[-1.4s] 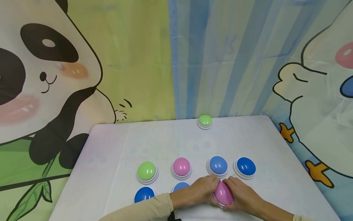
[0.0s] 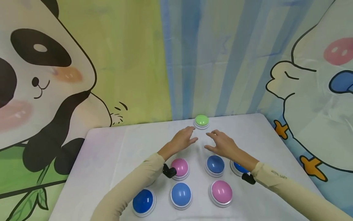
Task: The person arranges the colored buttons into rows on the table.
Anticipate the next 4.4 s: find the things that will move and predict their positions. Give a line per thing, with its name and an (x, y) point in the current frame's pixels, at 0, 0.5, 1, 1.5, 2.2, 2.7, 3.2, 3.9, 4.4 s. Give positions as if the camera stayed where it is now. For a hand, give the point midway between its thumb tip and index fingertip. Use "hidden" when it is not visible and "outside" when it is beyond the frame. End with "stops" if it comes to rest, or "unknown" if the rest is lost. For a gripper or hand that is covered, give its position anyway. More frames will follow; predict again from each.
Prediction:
green dome button with white base: (201, 122) (202, 121) (201, 122) (201, 122) (200, 124) (208, 135) (224, 160) (233, 180) (257, 180)
left hand: (195, 135) (196, 121) (198, 122) (198, 122) (197, 125) (204, 138) (221, 165) (231, 184) (254, 185)
right hand: (205, 143) (205, 122) (201, 122) (201, 123) (200, 125) (208, 138) (226, 165) (234, 184) (258, 186)

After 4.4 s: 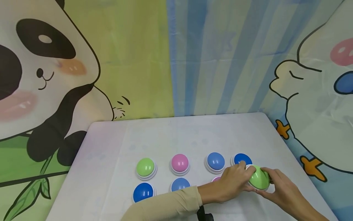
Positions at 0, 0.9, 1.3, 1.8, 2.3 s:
green dome button with white base: (258, 178) (253, 187) stops
left hand: (255, 183) (250, 190) (248, 191) (232, 183) (209, 172)
right hand: (258, 184) (253, 191) (250, 192) (249, 189) (217, 176)

